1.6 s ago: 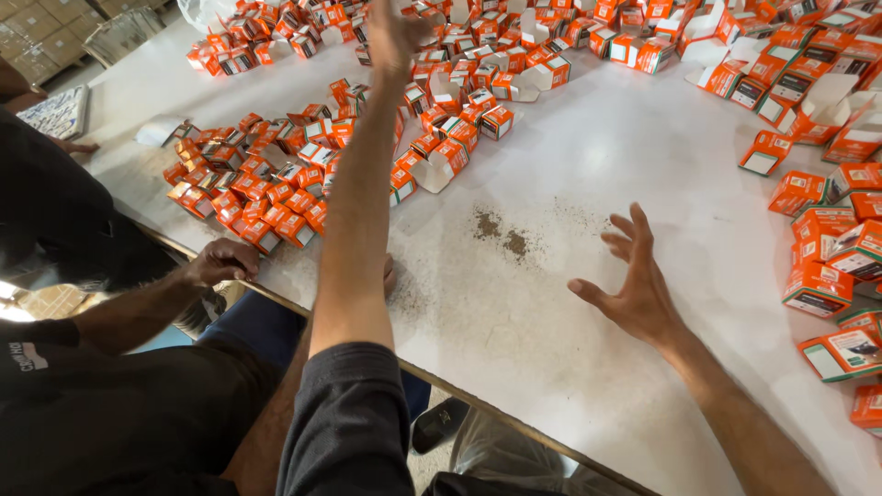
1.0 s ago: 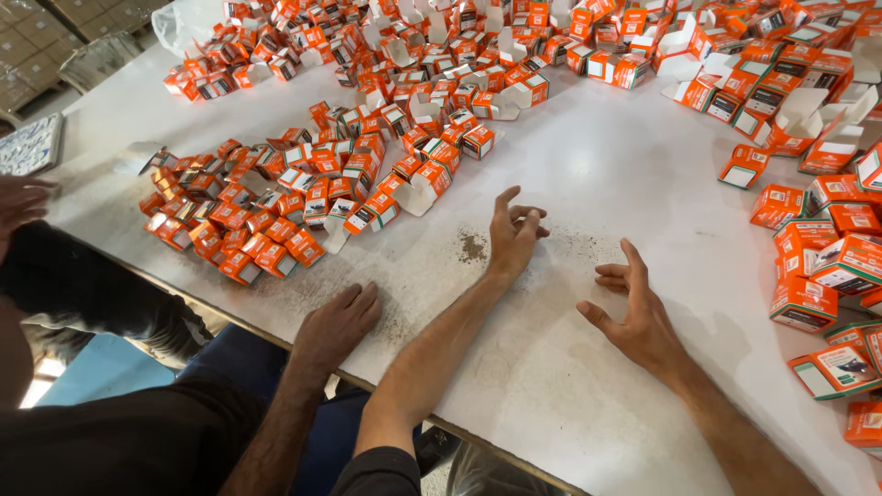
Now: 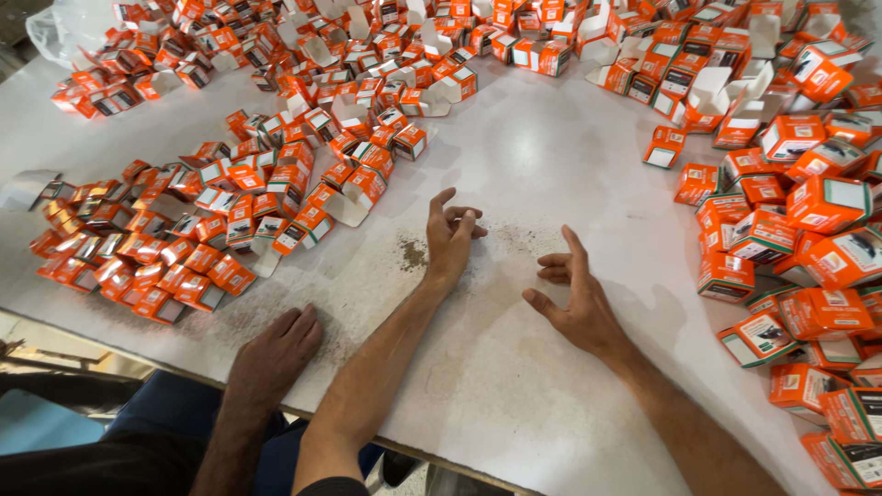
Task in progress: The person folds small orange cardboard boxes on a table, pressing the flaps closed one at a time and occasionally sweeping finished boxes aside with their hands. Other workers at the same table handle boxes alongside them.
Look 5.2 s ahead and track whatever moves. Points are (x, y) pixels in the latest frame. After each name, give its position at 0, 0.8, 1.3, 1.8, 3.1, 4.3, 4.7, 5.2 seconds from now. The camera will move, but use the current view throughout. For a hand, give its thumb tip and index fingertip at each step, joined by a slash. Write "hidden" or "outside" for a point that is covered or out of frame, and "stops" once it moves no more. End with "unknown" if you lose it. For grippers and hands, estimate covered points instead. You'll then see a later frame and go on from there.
left hand: (469, 213)/(453, 191) (468, 224)/(472, 220) (478, 222)/(480, 215) (492, 226)/(492, 218) (497, 229)/(495, 215) (496, 228)/(493, 215) (470, 217)/(471, 204) (487, 231)/(487, 213)
right hand: (524, 294)/(568, 227) (506, 310)/(516, 285) (510, 308)/(520, 284) stops

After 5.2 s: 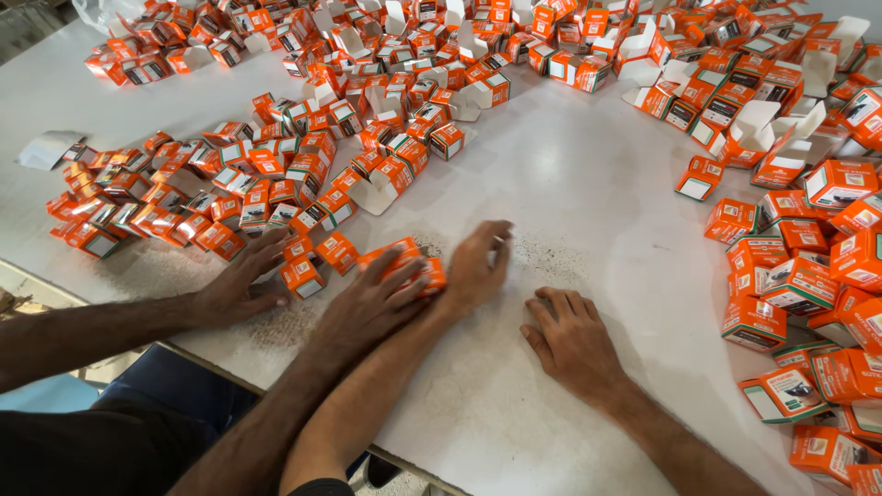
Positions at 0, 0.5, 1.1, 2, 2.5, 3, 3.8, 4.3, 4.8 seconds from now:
small bunch of orange boxes: (393, 265) (393, 265) (420, 272) (721, 352) (744, 371) (734, 349) (734, 349) (734, 349) hidden
larger bunch of orange boxes: hidden hidden hidden hidden (399, 289) (399, 289) (406, 284) (550, 340) outside
heap of closed orange boxes: (813, 303) (813, 303) (813, 303) (813, 303) outside outside stops
orange box with black panel: hidden hidden hidden hidden hidden (457, 211) (457, 211) (595, 248) (629, 264)
open orange box with green stripe: hidden hidden hidden hidden hidden (379, 213) (379, 213) (526, 242) (520, 243)
left hand: (507, 245)/(509, 226) (490, 308)/(493, 287) (390, 289)/(354, 250) (728, 323)/(718, 275) (773, 402)/(746, 324) (613, 436)/(613, 372) (424, 363)/(383, 258) (525, 395)/(532, 299) (835, 434)/outside
right hand: (526, 330)/(533, 305) (527, 328)/(531, 301) (417, 298)/(423, 235) (711, 389)/(765, 347) outside (690, 456)/(783, 387) (451, 349)/(395, 250) (566, 416)/(542, 288) outside

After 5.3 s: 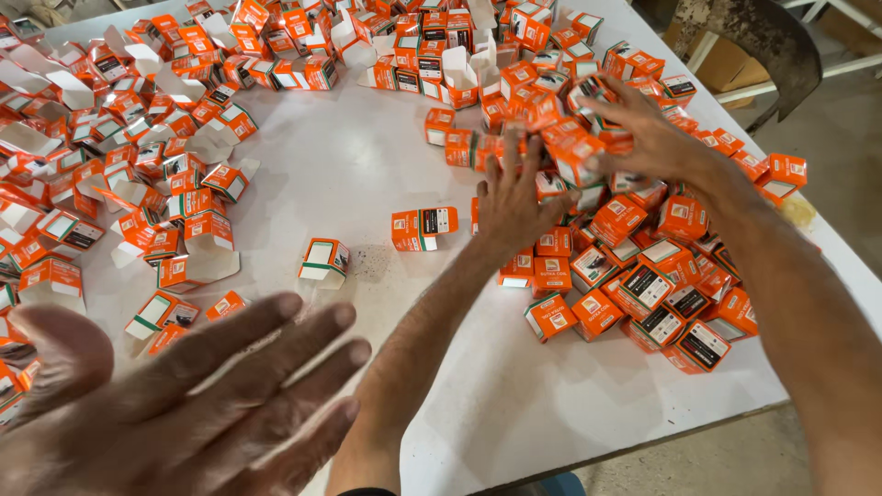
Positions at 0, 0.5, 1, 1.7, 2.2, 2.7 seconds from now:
larger bunch of orange boxes: (558, 127) (542, 148) (542, 148) (542, 148) hidden hidden
heap of closed orange boxes: (641, 234) (641, 234) (642, 229) (638, 231) (622, 218) (622, 218)
left hand: (579, 198)/(530, 135) (548, 319)/(493, 229) (577, 342)/(519, 248) (591, 356)/(530, 260) (568, 351)/(520, 263) (264, 325)/(180, 300)
right hand: (592, 172)/(584, 102) (832, 85)/(773, 50) (837, 109)/(753, 107) outside/(857, 163) (813, 188)/(791, 154) unknown

